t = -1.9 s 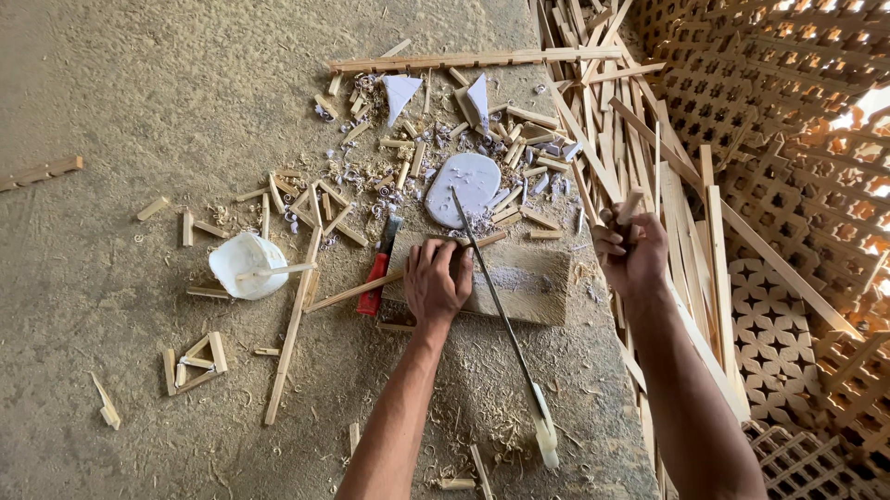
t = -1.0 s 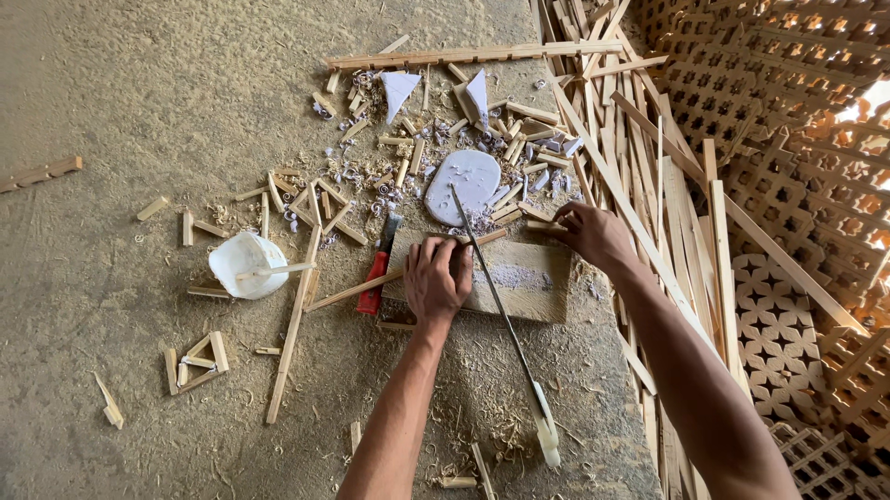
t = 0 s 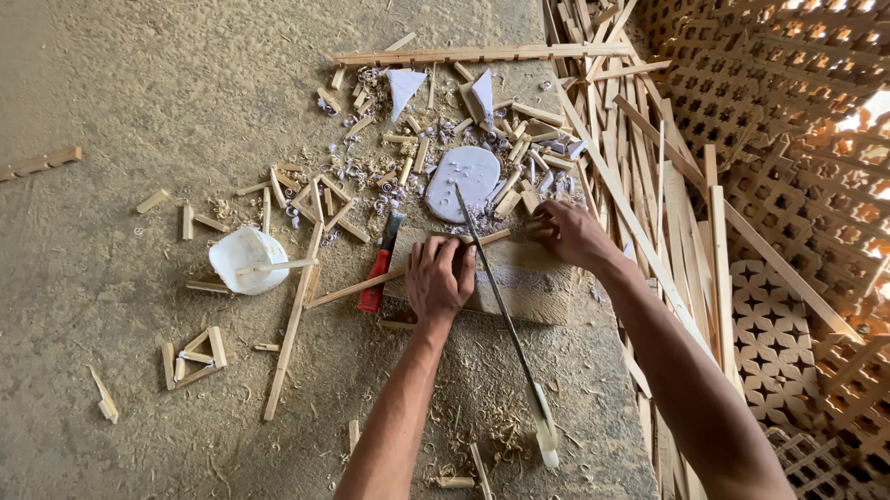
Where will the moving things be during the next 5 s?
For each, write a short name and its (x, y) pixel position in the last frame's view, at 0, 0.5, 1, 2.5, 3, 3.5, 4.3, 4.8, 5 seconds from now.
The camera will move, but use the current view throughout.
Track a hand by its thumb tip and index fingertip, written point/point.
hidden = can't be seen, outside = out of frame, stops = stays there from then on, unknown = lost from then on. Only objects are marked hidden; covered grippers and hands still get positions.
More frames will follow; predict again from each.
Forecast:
hand saw with cream handle: (515, 336) (515, 336) (512, 333) (482, 258) (500, 300) (487, 262) (551, 319) (535, 293) (509, 282)
thin wooden strip: (407, 269) (407, 271) (403, 267) (404, 263) (404, 263) (405, 267) (426, 252) (421, 256) (419, 254)
left hand: (473, 249)/(460, 246) (454, 255)/(457, 249) (459, 250)/(455, 239) (456, 249)/(457, 239) (455, 253)/(455, 236) (470, 247)/(461, 247) (501, 237)/(491, 216) (468, 247)/(459, 235) (466, 245)/(462, 237)
right hand: (535, 239)/(533, 222) (542, 286)/(542, 261) (512, 393)/(526, 344) (490, 304)/(482, 258) (507, 354)/(508, 305) (487, 297)/(488, 250) (563, 369)/(569, 330) (545, 351)/(550, 313) (516, 327)/(523, 291)

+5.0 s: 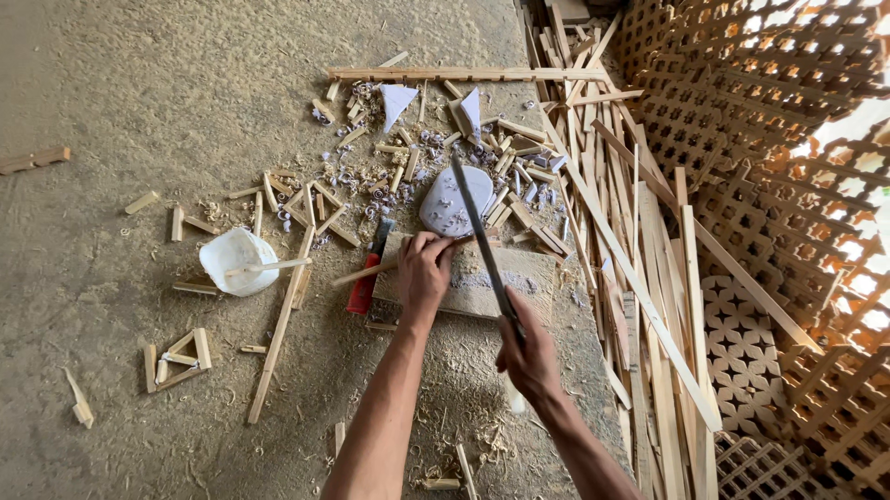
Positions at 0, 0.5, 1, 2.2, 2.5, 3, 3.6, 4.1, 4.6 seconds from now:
hand saw with cream handle: (496, 285) (478, 262) (466, 257) (463, 260) (463, 260) (463, 260) (463, 260) (481, 272) (476, 264)
short pale wood piece: (520, 214) (520, 214) (520, 214) (518, 206) (508, 195) hidden hidden hidden hidden
right hand: (503, 325)/(510, 291) (481, 300)/(480, 265) (461, 312)/(469, 268) (528, 209)/(513, 188) (507, 209)/(516, 191) (496, 220)/(490, 213) (476, 337)/(486, 291) (486, 330)/(490, 285) (481, 307)/(483, 264)

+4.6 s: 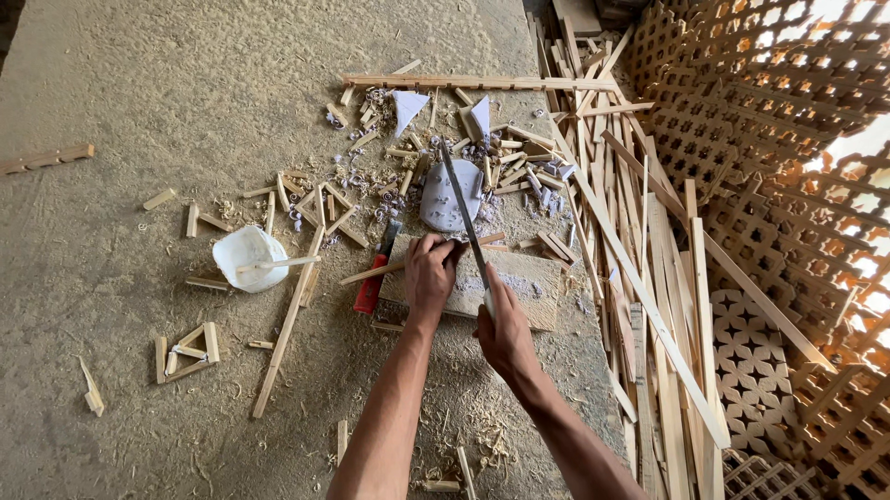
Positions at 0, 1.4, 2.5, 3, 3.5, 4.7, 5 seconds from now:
hand saw with cream handle: (481, 265) (489, 278) (492, 286) (489, 272) (489, 278) (483, 253) (490, 278)
right hand: (484, 308)/(488, 265) (498, 328)/(492, 282) (503, 338)/(499, 294) (496, 319)/(497, 268) (496, 323)/(497, 278) (484, 297)/(482, 250) (500, 333)/(499, 292)

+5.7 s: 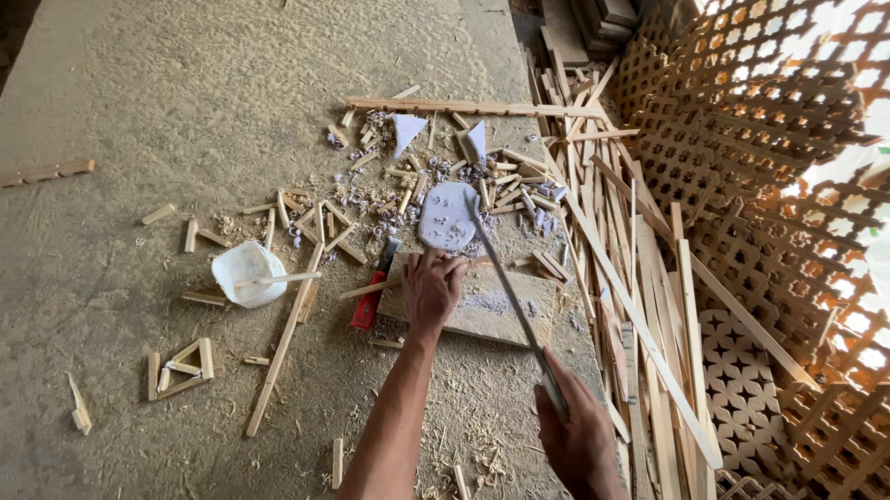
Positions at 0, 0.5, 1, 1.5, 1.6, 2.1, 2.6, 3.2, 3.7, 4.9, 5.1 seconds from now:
hand saw with cream handle: (528, 333) (493, 290) (479, 283) (481, 298) (482, 299) (476, 277) (484, 300) (485, 299) (482, 283) (485, 269) (490, 267)
right hand: (540, 393)/(546, 354) (501, 332)/(507, 300) (484, 332)/(490, 293) (492, 351)/(491, 307) (489, 352)/(495, 316) (481, 315)/(484, 279) (490, 345)/(495, 311) (490, 359)/(492, 314) (484, 324)/(484, 285) (486, 306)/(492, 267) (499, 326)/(506, 290)

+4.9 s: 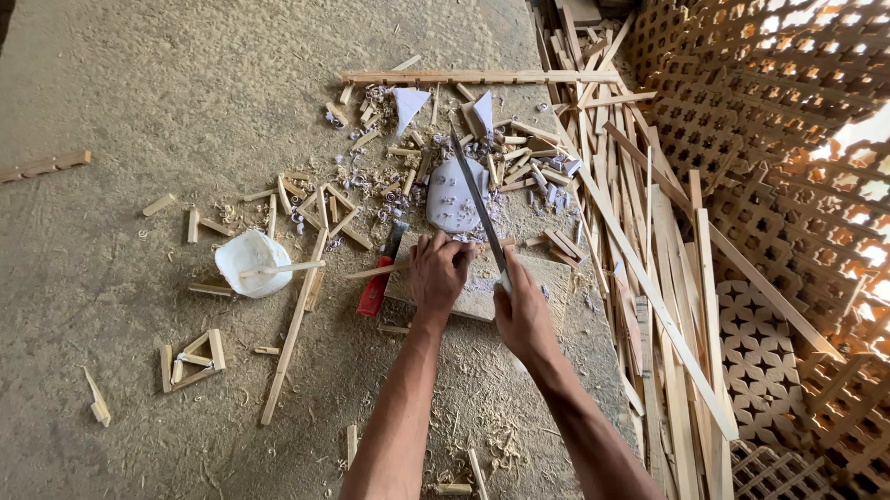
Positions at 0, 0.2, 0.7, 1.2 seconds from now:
hand saw with cream handle: (496, 253) (501, 250) (491, 270) (496, 284)
right hand: (498, 291)/(503, 250) (512, 312)/(519, 273) (498, 316)/(502, 278) (507, 345)/(509, 305)

